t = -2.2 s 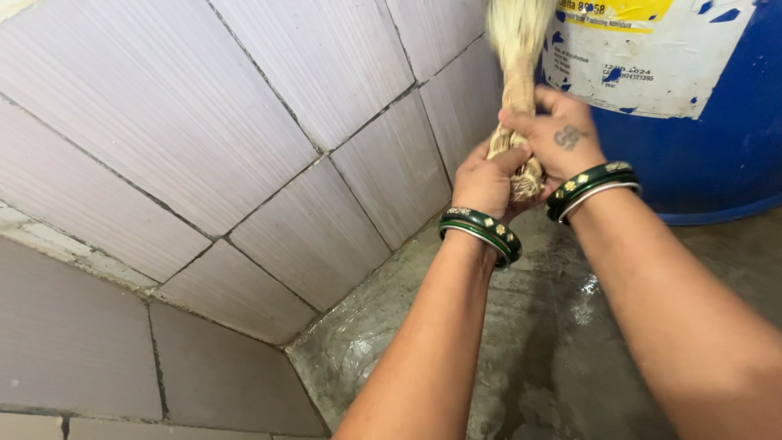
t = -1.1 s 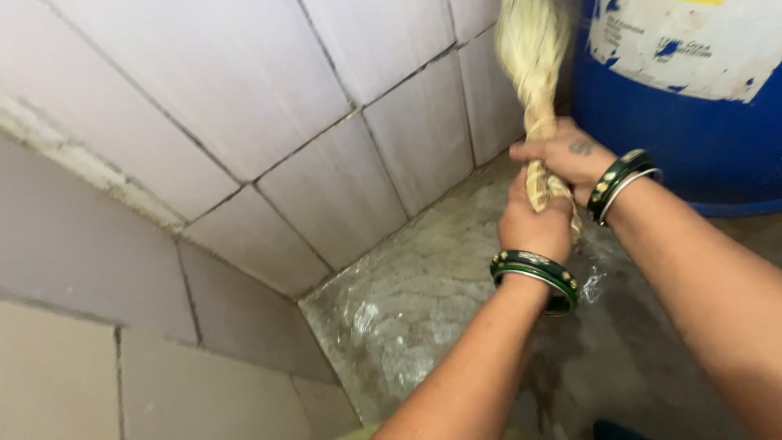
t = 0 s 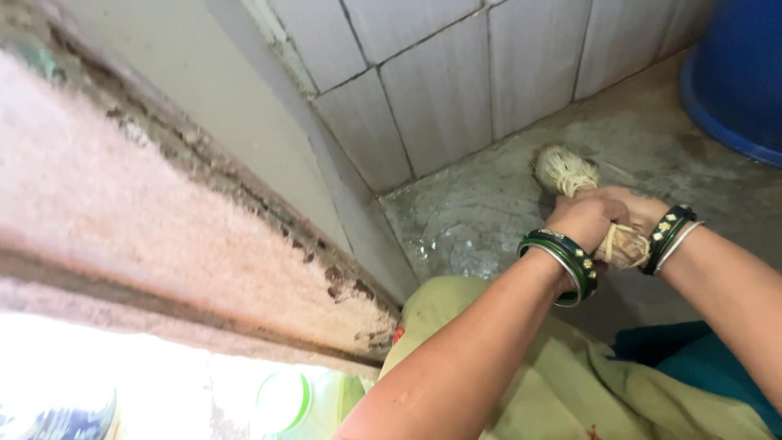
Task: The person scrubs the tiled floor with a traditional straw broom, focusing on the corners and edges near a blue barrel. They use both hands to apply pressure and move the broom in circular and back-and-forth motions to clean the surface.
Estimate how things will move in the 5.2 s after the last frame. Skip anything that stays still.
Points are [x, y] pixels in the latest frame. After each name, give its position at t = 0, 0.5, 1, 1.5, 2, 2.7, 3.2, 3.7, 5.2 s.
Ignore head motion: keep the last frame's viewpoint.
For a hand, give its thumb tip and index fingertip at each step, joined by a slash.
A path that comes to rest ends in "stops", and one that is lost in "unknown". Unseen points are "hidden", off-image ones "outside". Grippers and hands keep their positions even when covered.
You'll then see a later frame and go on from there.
straw broom: [579, 189] [537, 200] [496, 209] [469, 218] [538, 199] [556, 211] [486, 230] [544, 208] [549, 212]
left hand: [627, 216]/[603, 201] [582, 205]/[534, 209] [509, 205]/[528, 215] [481, 219]/[495, 226] [535, 201]/[553, 206] [556, 217]/[572, 225] [513, 229]/[524, 233] [540, 217]/[556, 218] [560, 212]/[573, 220]
right hand: [576, 199]/[566, 204] [562, 213]/[554, 225] [520, 228]/[521, 244] [495, 236]/[492, 250] [539, 221]/[531, 222] [551, 234]/[549, 239] [512, 241]/[518, 261] [543, 231]/[531, 229] [551, 230]/[551, 247]

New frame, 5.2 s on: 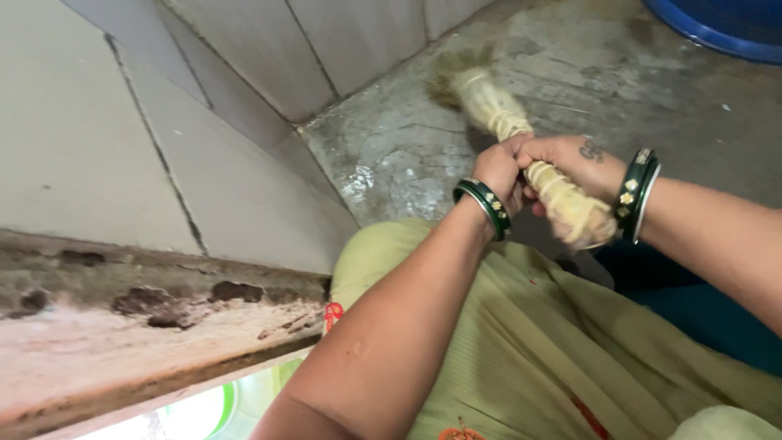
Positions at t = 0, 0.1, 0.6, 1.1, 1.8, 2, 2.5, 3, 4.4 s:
straw broom: [516, 134] [541, 132] [446, 147] [557, 138] [505, 147] [575, 151] [469, 138] [615, 148] outside
left hand: [527, 132]/[542, 140] [542, 135]/[556, 143] [462, 149]/[467, 150] [541, 141]/[560, 152] [508, 151]/[530, 161] [559, 156]/[579, 167] [473, 141]/[499, 160] [586, 149]/[608, 165] outside
right hand: [520, 156]/[521, 176] [532, 155]/[525, 176] [480, 164]/[475, 185] [537, 162]/[526, 169] [515, 167]/[509, 184] [554, 176]/[536, 182] [489, 156]/[495, 176] [590, 160]/[576, 172] outside

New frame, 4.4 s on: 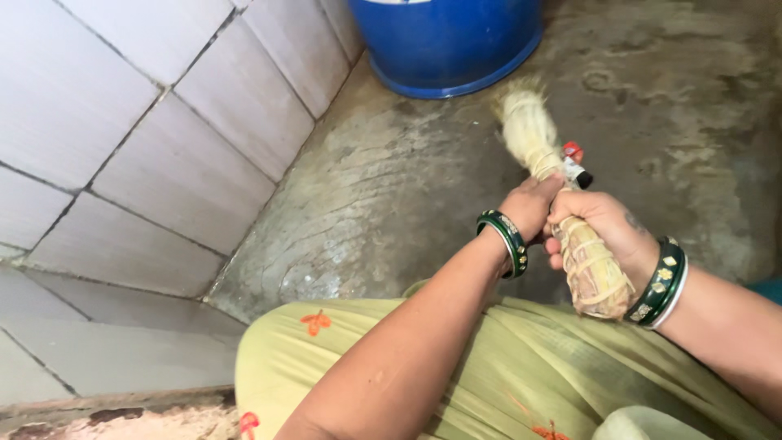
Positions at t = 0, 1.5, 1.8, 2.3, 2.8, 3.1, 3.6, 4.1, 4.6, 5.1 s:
straw broom: [550, 171] [624, 198] [692, 196] [653, 206] [621, 224] [672, 193] [637, 219] [700, 207] [666, 185] [637, 239]
left hand: [558, 170]/[564, 184] [639, 219]/[609, 203] [662, 234]/[634, 203] [642, 220]/[616, 200] [644, 237]/[607, 215] [656, 234]/[614, 208] [662, 232]/[619, 211] [658, 227]/[612, 206] [648, 227]/[605, 205] [629, 216]/[593, 204]
right hand: [554, 213]/[549, 224] [619, 211]/[603, 226] [646, 201]/[639, 216] [672, 225]/[664, 229] [621, 243]/[610, 266] [680, 217]/[674, 225] [637, 230]/[633, 252] [664, 224]/[662, 231] [666, 205]/[663, 214] [614, 262]/[606, 276]

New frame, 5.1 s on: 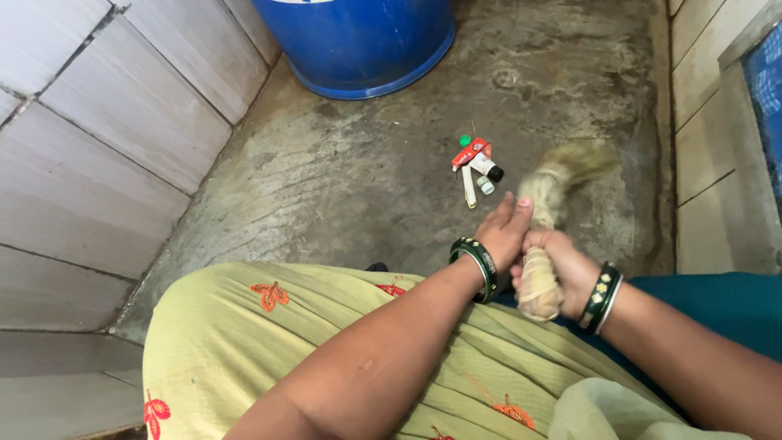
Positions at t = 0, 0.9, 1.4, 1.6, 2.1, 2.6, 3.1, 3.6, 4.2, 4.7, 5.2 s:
straw broom: [541, 220] [517, 197] [560, 214] [548, 199] [455, 229] [513, 225] [498, 225] [519, 218] [563, 211] [510, 243] [584, 226]
left hand: [529, 198]/[506, 192] [530, 202]/[508, 196] [531, 197]/[513, 189] [530, 198]/[510, 193] [501, 215]/[459, 230] [553, 244]/[533, 242] [531, 238]/[508, 226] [543, 234]/[526, 220] [563, 228]/[565, 224] [545, 227]/[508, 242] [609, 247]/[589, 230]
right hand: [525, 243]/[518, 256] [524, 234]/[514, 251] [538, 231]/[534, 242] [536, 225]/[534, 234] [508, 285]/[491, 258] [535, 277]/[543, 281] [527, 274]/[525, 264] [530, 254]/[529, 249] [553, 244]/[555, 237] [548, 298]/[548, 261] [604, 258]/[606, 262]

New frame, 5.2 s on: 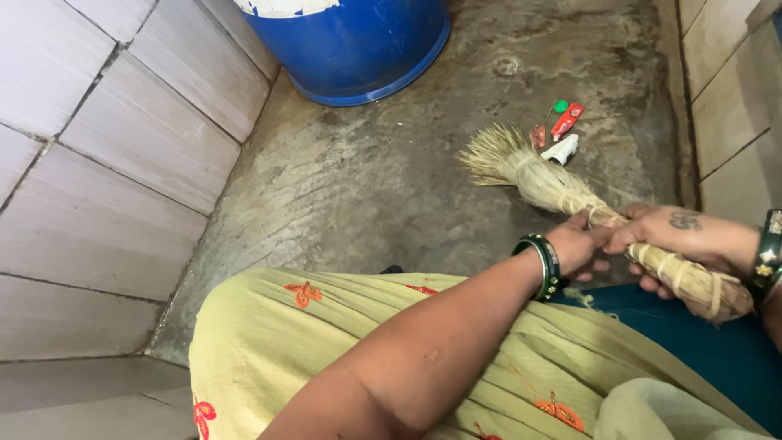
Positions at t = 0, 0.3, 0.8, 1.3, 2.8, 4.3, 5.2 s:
straw broom: [586, 208] [607, 196] [581, 201] [628, 231] [602, 197] [616, 179] [608, 170]
left hand: [614, 228]/[594, 212] [612, 222]/[608, 212] [569, 187]/[537, 189] [631, 225]/[643, 243] [589, 211]/[598, 234] [595, 184]/[599, 200] [624, 198]/[615, 185]
right hand: [609, 239]/[613, 244] [611, 227]/[613, 227] [595, 224]/[596, 214] [652, 265]/[660, 242] [583, 225]/[571, 241] [601, 197]/[592, 204] [594, 192]/[585, 206]

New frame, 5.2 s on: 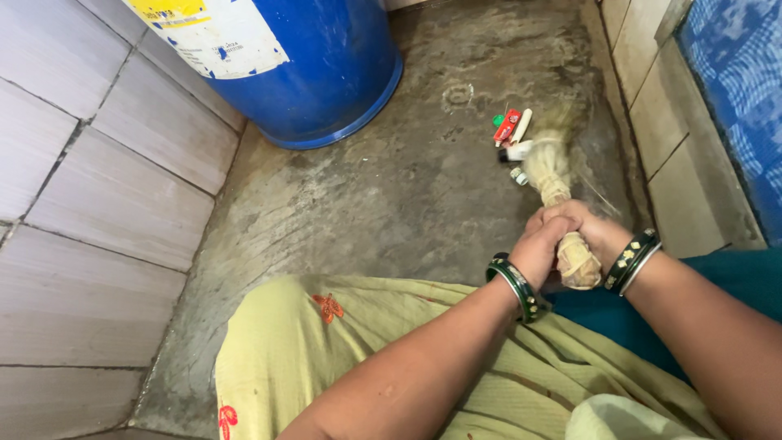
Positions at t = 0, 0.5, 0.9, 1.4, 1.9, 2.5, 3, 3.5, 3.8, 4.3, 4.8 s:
straw broom: [556, 193] [561, 212] [566, 201] [525, 240] [521, 218] [527, 214] [469, 243] [510, 235] [500, 239] [487, 244] [396, 247]
left hand: [571, 219]/[565, 206] [562, 233]/[573, 226] [566, 230]/[566, 211] [518, 271]/[529, 265] [509, 253]/[511, 232] [519, 244]/[529, 239] [453, 236]/[479, 239] [483, 241]/[505, 257] [471, 232]/[492, 245] [511, 247]/[519, 258] [422, 232]/[426, 241]
right hand: [547, 214]/[541, 227] [547, 225]/[535, 238] [560, 217]/[545, 226] [515, 261]/[504, 273] [506, 241]/[498, 246] [517, 236]/[513, 246] [495, 293]/[487, 255] [526, 280]/[521, 253] [517, 281]/[507, 248] [511, 289]/[508, 269] [416, 282]/[412, 255]

